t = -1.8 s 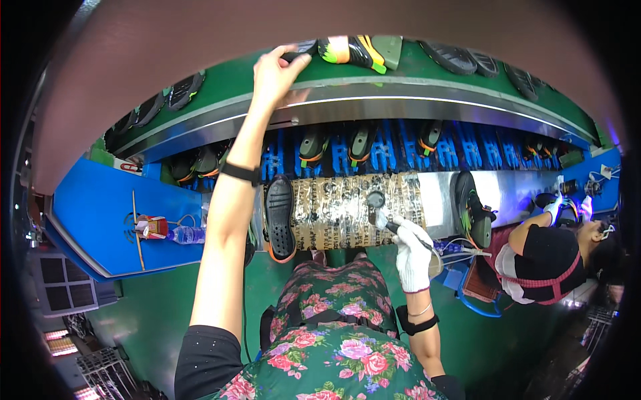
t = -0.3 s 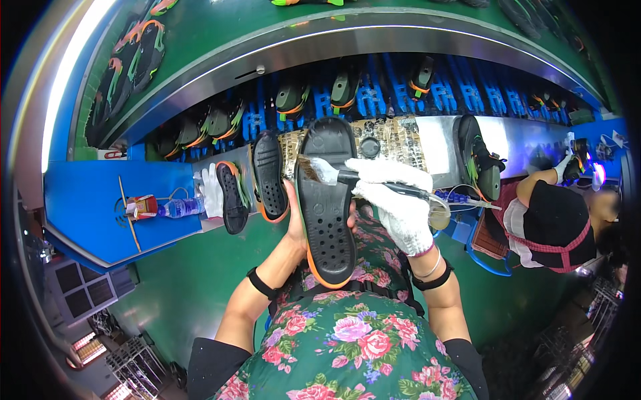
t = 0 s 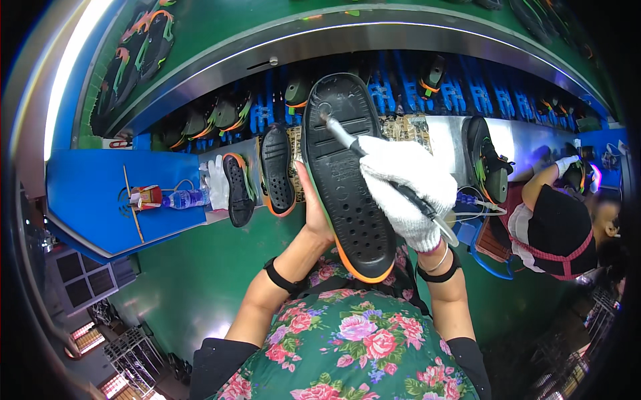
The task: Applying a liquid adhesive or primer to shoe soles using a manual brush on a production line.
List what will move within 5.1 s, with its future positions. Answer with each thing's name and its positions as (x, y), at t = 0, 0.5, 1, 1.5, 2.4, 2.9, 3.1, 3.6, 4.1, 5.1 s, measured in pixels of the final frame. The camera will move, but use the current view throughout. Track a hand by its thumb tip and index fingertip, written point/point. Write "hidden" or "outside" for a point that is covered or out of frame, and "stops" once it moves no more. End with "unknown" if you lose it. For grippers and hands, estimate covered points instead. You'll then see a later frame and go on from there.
glue brush with feed tube: (373, 165) (374, 156) (360, 163) (347, 198) (337, 220) (349, 214) (355, 217) (355, 221) (359, 226) (365, 237)
black sole with orange heel: (350, 178) (352, 185) (345, 175) (329, 168) (310, 151) (309, 141) (301, 134) (287, 122) (284, 119) (334, 135)
left hand: (292, 161)/(353, 141) (298, 176)/(360, 158) (295, 164)/(353, 150) (289, 161)/(354, 153) (283, 148)/(351, 157) (272, 140)/(342, 141) (262, 135)/(341, 140) (289, 128)/(329, 130) (275, 124)/(328, 124) (258, 103)/(356, 103)
right hand: (371, 173)/(370, 162) (383, 171)/(380, 159) (362, 193)/(356, 180) (352, 216)/(342, 201) (344, 237)/(335, 225) (349, 233)/(338, 222) (355, 231)/(350, 222) (355, 232)/(350, 221) (359, 235)/(353, 224) (362, 243)/(356, 235)

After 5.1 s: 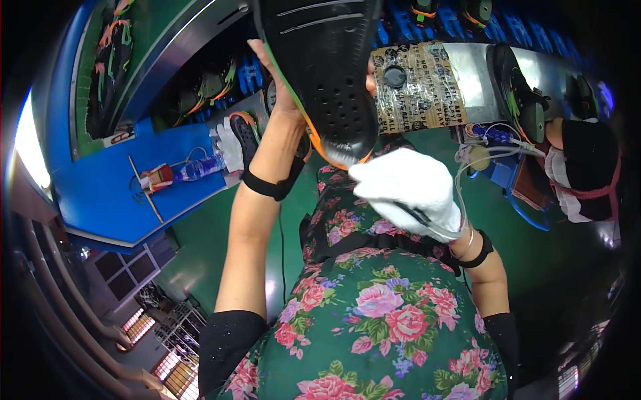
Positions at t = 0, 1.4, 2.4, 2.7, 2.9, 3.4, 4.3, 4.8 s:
glue brush with feed tube: (381, 184) (401, 157) (368, 97) (368, 125) (365, 109) (366, 125) (362, 187) (360, 181)
black sole with orange heel: (325, 65) (346, 113) (363, 111) (350, 102) (344, 92) (308, 71) (284, 63) (314, 65)
left hand: (229, 52)/(343, 23) (271, 127)/(329, 108) (323, 129)/(372, 108) (309, 123)/(363, 102) (310, 108)/(363, 93) (268, 97)/(352, 56) (240, 94)/(323, 29) (245, 82)/(351, 42)
right hand: (379, 191)/(369, 183) (389, 166)/(378, 153) (373, 134)/(348, 105) (369, 151)/(344, 127) (363, 143)/(339, 127) (366, 148)/(354, 135) (361, 204)/(344, 192) (362, 198)/(336, 192)

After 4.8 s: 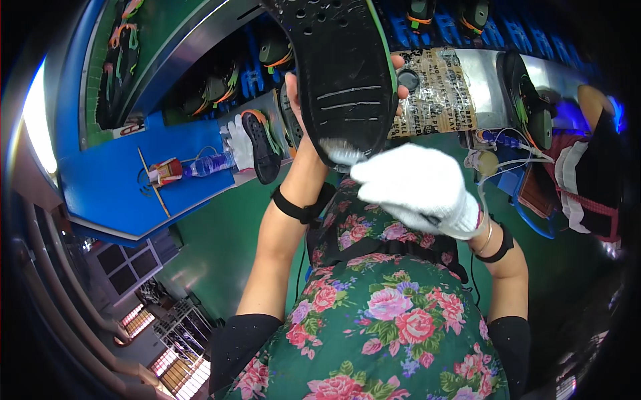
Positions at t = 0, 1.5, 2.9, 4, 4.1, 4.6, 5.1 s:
glue brush with feed tube: (381, 180) (412, 74) (427, 134) (485, 116) (446, 128) (438, 129) (441, 82)
black sole with orange heel: (339, 62) (382, 106) (168, 17) outside stops
black sole with orange heel: hidden hidden hidden (286, 122) (327, 146) (378, 158) (396, 132)
left hand: (267, 74)/(375, 42) (348, 110)/(390, 106) (178, 9)/(147, 27) (199, 71)/(212, 65) (268, 63)/(282, 65) (323, 127)/(408, 129) (329, 118)/(402, 102)
right hand: (381, 198)/(357, 189) (413, 79)/(396, 68) (429, 137)/(427, 124) (475, 134)/(477, 110) (439, 143)/(436, 120) (428, 138)/(421, 113) (430, 101)/(415, 68)

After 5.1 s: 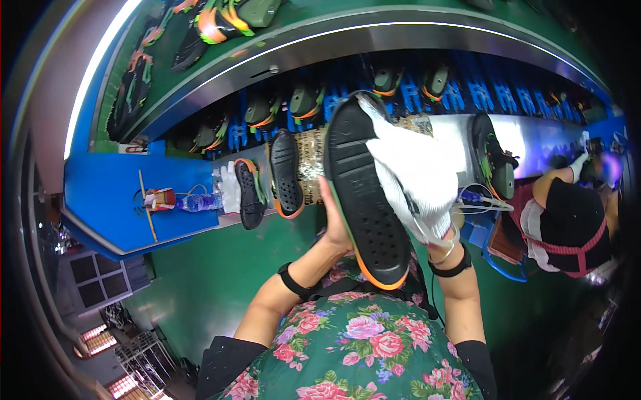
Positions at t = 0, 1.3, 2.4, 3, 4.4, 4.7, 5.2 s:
glue brush with feed tube: (396, 150) (358, 205) (365, 211) (367, 215) (355, 226) (365, 227) (387, 218)
black sole with orange heel: (366, 190) (336, 168) (324, 154) (318, 138) (317, 128) (322, 127) (333, 129)
left hand: (313, 174)/(373, 165) (292, 164)/(349, 146) (270, 145)/(354, 141) (263, 139)/(355, 134) (250, 138)/(356, 121) (250, 138)/(357, 120) (271, 137)/(367, 129)
right hand: (388, 165)/(376, 141) (356, 218)/(345, 206) (362, 225)/(353, 212) (368, 233)/(362, 221) (361, 250)/(350, 239) (368, 242)/(364, 231) (387, 232)/(388, 223)

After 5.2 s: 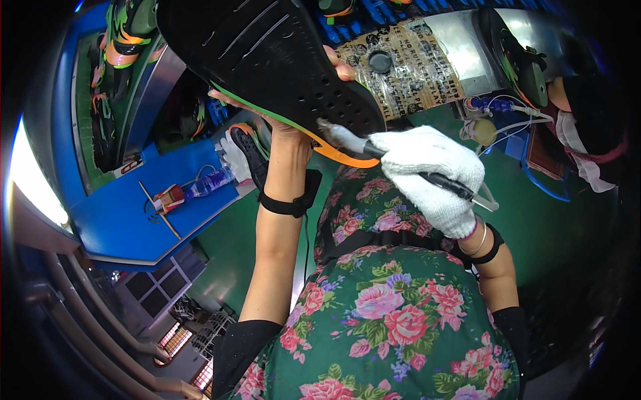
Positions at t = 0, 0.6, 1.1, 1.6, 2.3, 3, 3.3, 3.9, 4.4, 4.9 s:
glue brush with feed tube: (386, 157) (384, 182) (377, 191) (390, 175) (400, 166) (357, 122) (366, 95) (354, 100) (334, 153) (351, 148)
black sole with orange heel: (275, 68) (317, 72) (362, 75) (349, 96) (337, 108) (362, 109) (355, 96) (303, 70) (275, 45) (270, 48)
left hand: (210, 109)/(320, 50) (210, 79)/(342, 20) (264, 47)/(368, 44) (295, 62)/(360, 64) (292, 127)/(336, 115) (319, 137)/(372, 109) (312, 126)/(365, 99) (263, 99)/(348, 52) (241, 86)/(339, 25) (231, 80)/(320, 14)
right hand: (390, 175)/(387, 165) (385, 196)/(370, 188) (386, 207)/(367, 200) (382, 180)/(374, 172) (382, 173)/(372, 161) (365, 153)/(331, 133) (373, 150)/(341, 118) (364, 140)/(340, 127) (350, 170)/(330, 158) (357, 182)/(338, 170)

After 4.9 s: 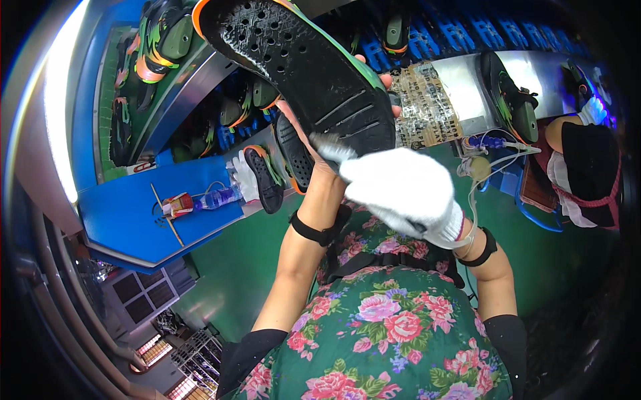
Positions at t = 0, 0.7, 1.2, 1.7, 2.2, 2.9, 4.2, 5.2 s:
glue brush with feed tube: (369, 175) (371, 204) (387, 177) (379, 208) (426, 102) (390, 138) (417, 146) (423, 131)
black sole with orange heel: (306, 80) (341, 92) (390, 100) (397, 108) (363, 122) (143, 46) (143, 21) (143, 21)
black sole with orange heel: hidden hidden hidden hidden hidden outside outside (314, 178)
left hand: (266, 103)/(351, 56) (268, 95)/(366, 64) (329, 94)/(363, 93) (333, 99)/(366, 100) (341, 124)/(385, 119) (173, 60)/(213, 14) outside (257, 108)/(274, 107)
right hand: (370, 204)/(357, 192) (377, 210)/(362, 201) (386, 198)/(375, 190) (390, 221)/(374, 217) (418, 111)/(413, 99) (393, 150)/(388, 137) (415, 151)/(411, 136) (432, 142)/(429, 118)

